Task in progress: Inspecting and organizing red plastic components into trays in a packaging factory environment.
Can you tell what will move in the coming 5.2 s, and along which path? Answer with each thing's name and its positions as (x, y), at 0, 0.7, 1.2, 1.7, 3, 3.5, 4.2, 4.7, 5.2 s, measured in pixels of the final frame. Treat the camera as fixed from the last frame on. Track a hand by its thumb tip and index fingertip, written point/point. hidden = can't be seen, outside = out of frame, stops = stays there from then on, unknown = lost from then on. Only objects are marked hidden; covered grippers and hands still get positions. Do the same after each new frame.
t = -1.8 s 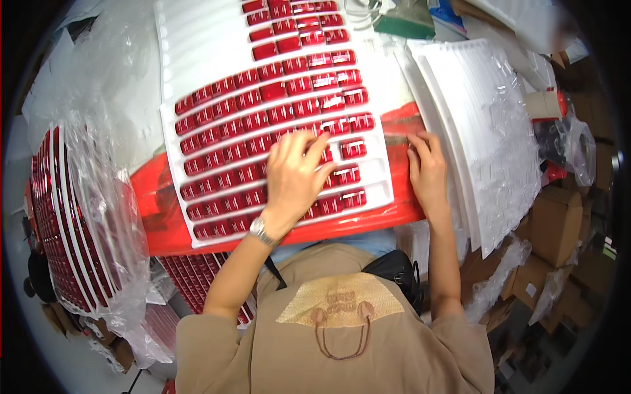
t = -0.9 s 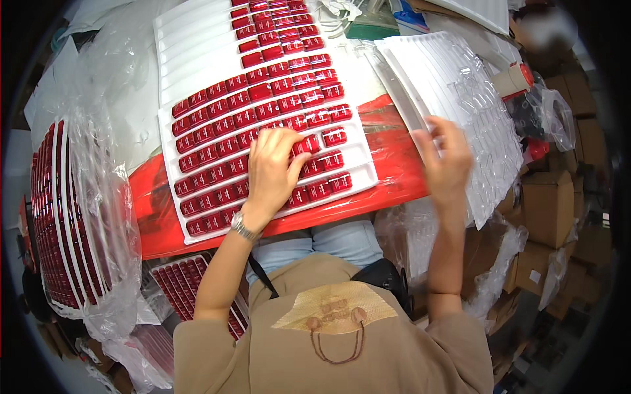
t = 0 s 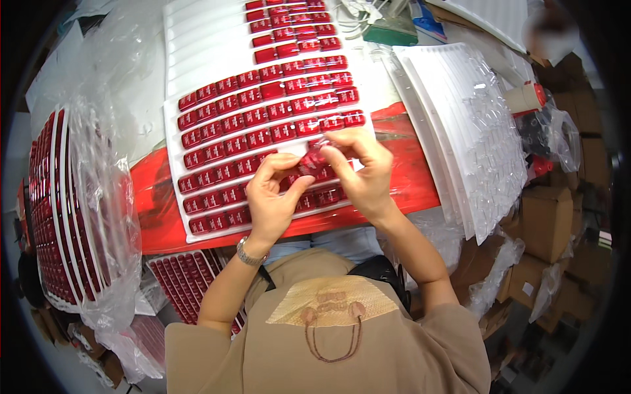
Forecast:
red plastic cap: (314, 160) (305, 150) stops
red plastic cap: hidden (277, 155) (287, 167) (274, 157) hidden hidden hidden (287, 155) (287, 155)
red plastic cap: (248, 164) (248, 164) (248, 164) hidden (229, 168) (240, 173) (255, 179) (265, 183) (265, 159)
red plastic cap: (228, 171) (228, 171) (228, 171) (228, 171) (228, 171) (228, 171) (228, 171) (228, 171) (245, 166)
left hand: (310, 180)/(298, 161) (294, 167)/(287, 146) (286, 185)/(283, 160) (274, 169)/(270, 150) (230, 180)/(217, 166) (256, 196)/(245, 180) (251, 191)/(236, 175) (260, 199)/(250, 177) (258, 173)/(249, 151)
right hand: (325, 153)/(331, 139) (483, 112)/(481, 100) (320, 117)/(311, 118) (419, 138)/(429, 108) (318, 110)/(317, 103) (136, 221)/(132, 216) (152, 230)/(150, 223) (273, 227)/(264, 187) (477, 153)/(477, 140)

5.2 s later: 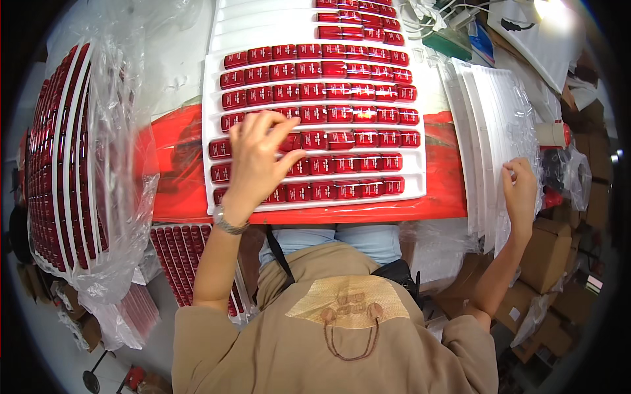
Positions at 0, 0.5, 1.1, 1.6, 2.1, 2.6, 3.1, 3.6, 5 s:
red plastic cap: hidden hidden hidden (244, 144) (270, 157) (249, 166) (243, 146) (258, 144) (258, 144)
red plastic cap: (220, 149) (220, 149) (220, 149) (220, 149) (220, 149) (220, 149) (225, 147) (231, 146) (234, 148)
clear plastic insert: hidden (390, 137) (297, 148) hidden hidden hidden hidden hidden hidden
left hand: (298, 152)/(295, 127) (295, 157)/(290, 133) (294, 168)/(281, 146) (244, 151)/(243, 125) (278, 166)/(269, 141) (254, 176)/(248, 153) (247, 153)/(248, 136) (243, 155)/(241, 134) outside/(490, 359)
right hand: (505, 175)/(506, 163) (408, 135)/(411, 129) (341, 206)/(336, 164) (499, 201)/(505, 190) (362, 145)/(364, 126) (270, 146)/(291, 120) (293, 137)/(296, 126) (326, 110)/(327, 99) (512, 164)/(515, 158)

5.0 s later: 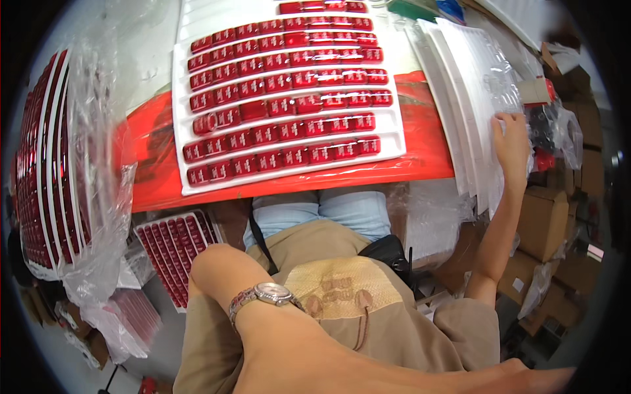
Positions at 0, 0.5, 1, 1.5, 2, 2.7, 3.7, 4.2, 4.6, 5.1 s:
red plastic cap: (363, 122) (363, 122) (363, 122) (363, 122) (367, 123) (374, 124) (393, 122) stops
red plastic cap: (340, 125) (340, 125) (340, 125) (340, 125) hidden hidden (357, 125) (354, 124) (362, 123) (371, 122)
left hand: outside/(507, 311) outside/(529, 341) outside/(535, 381) outside/(549, 321) (366, 102)/(522, 85) (366, 135)/(369, 118) (347, 131)/(348, 115) (346, 132)/(345, 112) (352, 129)/(349, 114) (336, 145)/(334, 119)
right hand: (498, 123)/(501, 118) (502, 124)/(504, 121) (410, 9)/(409, 11) (382, 31)/(383, 31) (365, 24)/(363, 25) (398, 110)/(386, 105) (500, 169)/(505, 161) (401, 119)/(401, 99) (424, 160)/(436, 134) (486, 161)/(494, 146)

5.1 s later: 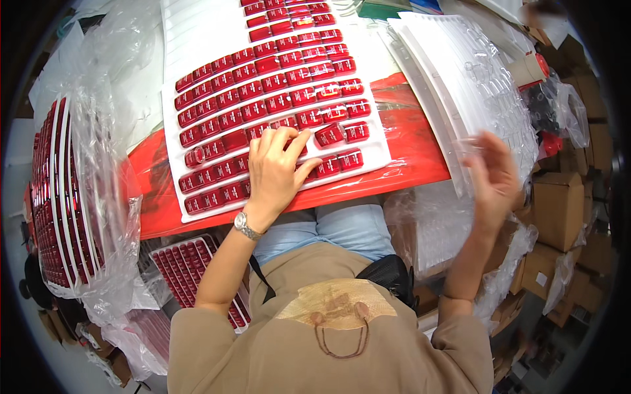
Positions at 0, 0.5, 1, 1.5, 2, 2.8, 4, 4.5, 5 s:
red plastic cap: hidden (286, 151) (312, 143) stops
red plastic cap: hidden hidden hidden (273, 155) (266, 150) (291, 149) hidden (286, 149) (286, 149)
red plastic cap: hidden hidden hidden hidden hidden hidden (268, 169) (262, 164) (263, 157)
clear plastic insert: hidden hidden hidden hidden (358, 93) (317, 118) (317, 118) hidden hidden
left hand: (314, 162)/(307, 136) (287, 162)/(277, 146) (307, 154)/(305, 134) (276, 163)/(269, 145) (270, 156)/(258, 140) (290, 158)/(286, 141) (275, 177)/(265, 156) (273, 172)/(261, 153) (235, 180)/(228, 161)
right hand: (472, 152)/(478, 133) (311, 153)/(313, 143) (388, 135)/(388, 130) (491, 180)/(497, 172) (353, 77)/(347, 79) (505, 145)/(514, 136) (319, 124)/(324, 111) (334, 174)/(337, 155) (478, 116)/(488, 97)

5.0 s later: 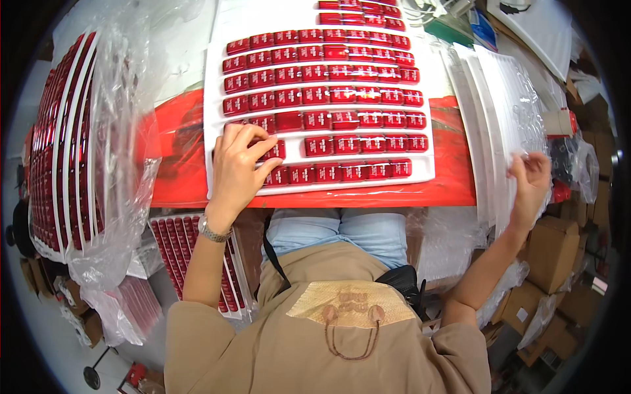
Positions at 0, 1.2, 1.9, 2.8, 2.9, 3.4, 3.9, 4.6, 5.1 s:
red plastic cap: (273, 150) (291, 147) stops
red plastic cap: (246, 152) (246, 152) (276, 176) (264, 150) stops
red plastic cap: (225, 155) (225, 155) (225, 155) (269, 176) (285, 189) (240, 152) stops
red plastic cap: (400, 168) (400, 168) (400, 168) (400, 168) (400, 168) (400, 168) (400, 167) (415, 168) (415, 168)
clear plastic insert: hidden hidden hidden (333, 173) (303, 184) hidden hidden hidden hidden
left hand: (275, 161)/(273, 140) (247, 138)/(240, 118) (284, 192)/(283, 165) (277, 186)/(272, 161) (293, 200)/(290, 174) (244, 158)/(239, 136) (396, 177)/(397, 159) (382, 178)/(384, 155) (376, 179)/(372, 157)
right hand: (516, 159)/(527, 144) (531, 156)/(533, 155) (285, 184)/(293, 164) (349, 182)/(354, 162) (297, 199)/(303, 176) (516, 118)/(520, 112) (501, 136)/(502, 120) (525, 123)/(526, 107) (533, 110)/(538, 97)

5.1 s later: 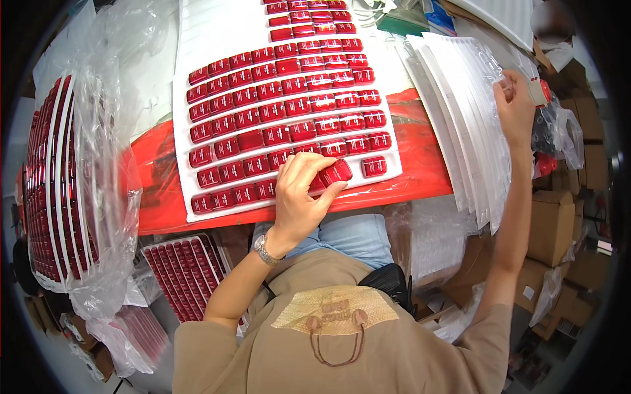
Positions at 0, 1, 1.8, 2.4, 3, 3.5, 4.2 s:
red plastic cap: (335, 172) (350, 173) stops
red plastic cap: hidden hidden hidden (292, 183) (299, 183) (277, 185) (315, 177)
left hand: (341, 183)/(333, 163) (315, 191)/(309, 170) (315, 188)/(309, 168) (295, 191)/(288, 173) (299, 193)/(291, 173) (283, 197)/(275, 172) (288, 200)/(279, 169)
right hand: (498, 85)/(502, 70) (498, 113)/(499, 111) (478, 116)/(483, 100) (485, 93)/(486, 89) (435, 133)/(433, 121) (407, 126)/(405, 99) (504, 110)/(508, 102)

